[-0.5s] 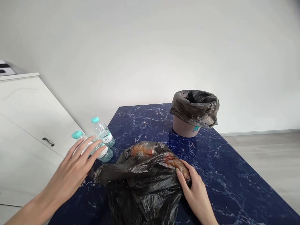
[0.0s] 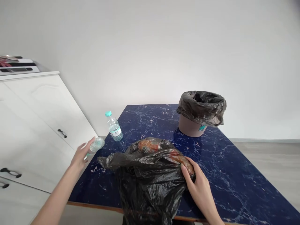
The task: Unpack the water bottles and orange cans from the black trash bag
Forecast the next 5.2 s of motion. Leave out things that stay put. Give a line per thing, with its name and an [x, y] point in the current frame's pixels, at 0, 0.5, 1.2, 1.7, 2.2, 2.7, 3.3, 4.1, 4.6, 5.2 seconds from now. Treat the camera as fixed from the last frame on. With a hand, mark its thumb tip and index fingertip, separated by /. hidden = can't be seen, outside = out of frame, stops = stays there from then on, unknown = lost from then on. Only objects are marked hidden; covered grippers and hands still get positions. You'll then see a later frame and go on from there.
black trash bag: [151, 177] [151, 174] [150, 174] [150, 175] [152, 173] [159, 172] [159, 174] [160, 181] stops
clear water bottle with teal cap: hidden [95, 141] [105, 134] [108, 131] stops
orange soda can: [181, 162] [181, 162] [181, 162] [181, 162] [181, 162] [181, 162] [175, 182] [93, 165] [96, 152] [99, 149]
right hand: [182, 167]/[184, 159] [182, 167]/[184, 159] [182, 167]/[184, 159] [183, 166]/[184, 158] [189, 165]/[183, 163] [197, 165]/[191, 165] [196, 165]/[189, 164] [207, 168]/[199, 164] [205, 167]/[199, 163] [202, 165]/[198, 164]

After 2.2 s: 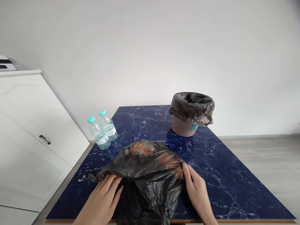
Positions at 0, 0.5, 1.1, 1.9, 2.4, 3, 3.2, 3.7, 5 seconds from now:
black trash bag: [146, 178] [153, 176] [153, 178] [155, 185] [155, 184] [155, 187] [155, 189] [158, 187] [168, 184]
orange soda can: [171, 166] [171, 166] [170, 185] [80, 174] [84, 159] [87, 156] stops
orange soda can: [142, 149] [142, 149] [142, 149] [142, 149] [142, 149] [142, 149] [142, 149] [142, 149] [117, 136]
left hand: [119, 189]/[128, 179] [152, 191]/[156, 171] [163, 195]/[174, 183] [77, 179]/[85, 166] [91, 159]/[85, 152] [97, 159]/[81, 152] [93, 195]/[92, 188] [146, 184]/[158, 171] [100, 134]/[108, 128]
right hand: [183, 166]/[178, 165] [191, 166]/[185, 165] [190, 166]/[183, 165] [201, 168]/[193, 164] [198, 167]/[193, 163] [196, 165]/[192, 164] [195, 165]/[191, 165] [196, 165]/[193, 164] [215, 171]/[211, 170]

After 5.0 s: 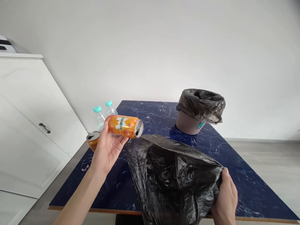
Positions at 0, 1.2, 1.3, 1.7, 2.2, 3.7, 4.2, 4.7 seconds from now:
black trash bag: [172, 178] [172, 179] [171, 179] [170, 181] [170, 180] [180, 184] [173, 179] [167, 190]
orange soda can: [124, 126] [134, 125] [132, 128] [128, 133] [120, 128] stops
left hand: [108, 122]/[116, 117] [134, 133]/[139, 131] [138, 136]/[138, 131] [136, 140]/[127, 132] [135, 144]/[124, 131] [148, 143]/[150, 143] [140, 134]/[142, 131] [134, 171]/[135, 168]
right hand: [224, 167]/[217, 167] [215, 165]/[208, 165] [214, 164]/[208, 166] [212, 165]/[207, 166] [212, 165]/[207, 165] [244, 178]/[262, 171] unknown

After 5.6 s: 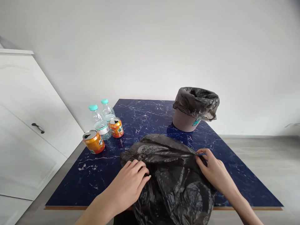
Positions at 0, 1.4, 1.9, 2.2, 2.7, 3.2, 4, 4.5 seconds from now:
black trash bag: [169, 178] [172, 185] [163, 165] [159, 168] [157, 175] [161, 159] [154, 154] [156, 155]
left hand: [148, 176]/[149, 178] [150, 170]/[159, 162] [162, 158]/[165, 148] [153, 178]/[156, 157] [125, 205]/[136, 205] [153, 150]/[158, 140] [146, 149]/[148, 140] [144, 157]/[147, 144]
right hand: [196, 156]/[197, 155] [183, 155]/[178, 148] [169, 158]/[172, 144] [174, 168]/[172, 150] [186, 210]/[169, 186] [183, 158]/[181, 151] [170, 165]/[168, 148] [177, 166]/[175, 148]

